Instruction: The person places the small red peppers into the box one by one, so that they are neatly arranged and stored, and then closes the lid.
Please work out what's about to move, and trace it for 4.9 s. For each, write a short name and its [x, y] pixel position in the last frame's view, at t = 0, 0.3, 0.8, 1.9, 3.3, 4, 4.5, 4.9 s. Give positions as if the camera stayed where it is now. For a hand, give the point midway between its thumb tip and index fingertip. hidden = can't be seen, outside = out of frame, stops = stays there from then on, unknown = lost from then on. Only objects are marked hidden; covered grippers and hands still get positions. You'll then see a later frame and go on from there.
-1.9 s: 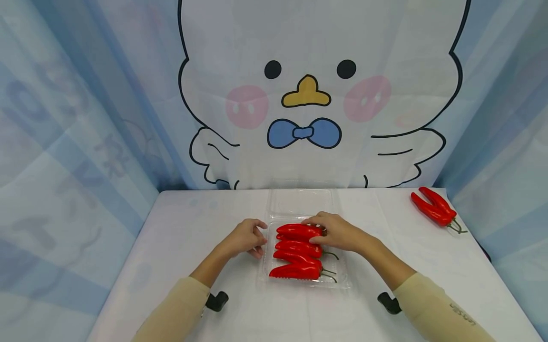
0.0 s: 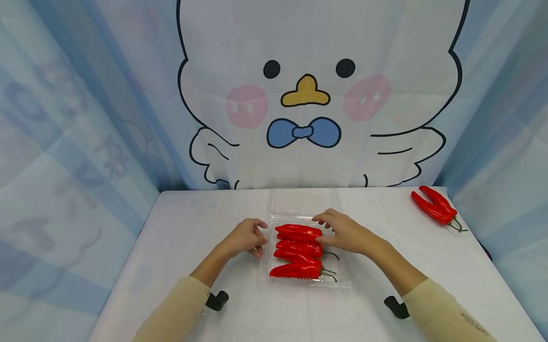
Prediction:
right hand: [316, 231] [326, 227] [353, 215] [419, 198] [435, 213] [433, 218] stops

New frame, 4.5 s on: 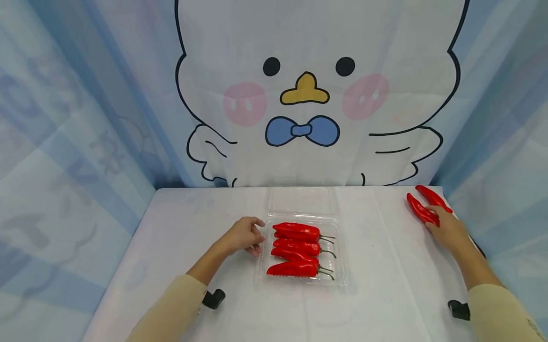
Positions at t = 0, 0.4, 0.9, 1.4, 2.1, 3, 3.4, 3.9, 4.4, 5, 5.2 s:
small red pepper: [422, 211] [421, 211] [420, 213] [418, 213] [410, 214] [385, 212] [374, 215] [357, 217] [336, 223] [322, 230] [316, 234]
right hand: [428, 218] [425, 218] [425, 217] [424, 218] [414, 219] [391, 218] [380, 219] [364, 221] [346, 228] [331, 234] [326, 237]

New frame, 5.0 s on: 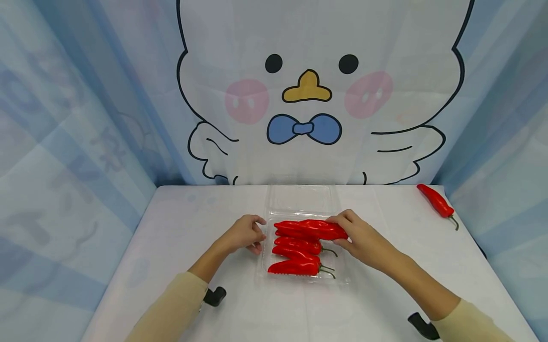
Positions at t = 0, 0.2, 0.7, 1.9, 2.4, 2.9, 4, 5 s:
small red pepper: [324, 229] [318, 233] [305, 240] [299, 240] stops
right hand: [332, 232] [327, 236] [316, 241] [308, 243] [307, 245] [307, 245] [317, 240] [366, 216]

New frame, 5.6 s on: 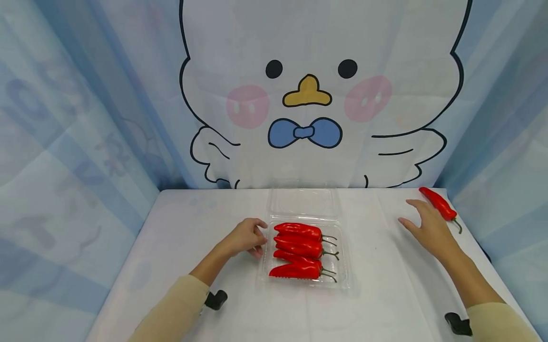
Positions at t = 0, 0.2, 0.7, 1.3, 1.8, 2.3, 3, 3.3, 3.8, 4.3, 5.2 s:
small red pepper: [439, 203] [439, 203] [439, 203] [439, 203] [436, 205] [435, 210] [433, 212] [430, 211] [424, 210] [408, 212] [367, 219]
right hand: [401, 212] [412, 210] [438, 210] [444, 212] [440, 214] [439, 218] [438, 219] [436, 219] [429, 217] [414, 218] [377, 224]

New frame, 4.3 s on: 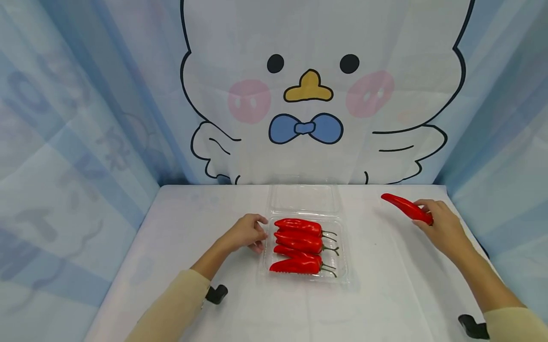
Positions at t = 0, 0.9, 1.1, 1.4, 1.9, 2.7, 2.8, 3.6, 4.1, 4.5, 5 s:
small red pepper: [408, 208] [369, 214] [360, 217] [346, 221] [325, 233] [301, 251] [299, 251] [296, 252] stops
right hand: [414, 215] [377, 220] [369, 223] [354, 227] [334, 239] [311, 253] [310, 254] [302, 256] stops

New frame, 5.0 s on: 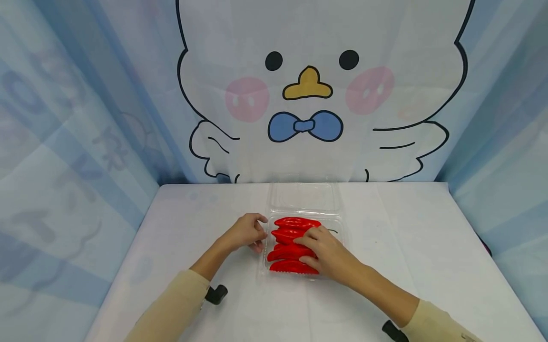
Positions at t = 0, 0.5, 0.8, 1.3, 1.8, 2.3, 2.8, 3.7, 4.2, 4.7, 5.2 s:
right hand: [299, 252] [300, 253] [301, 251] [304, 251] [303, 250] [306, 242] [317, 224] [334, 194] [338, 186] stops

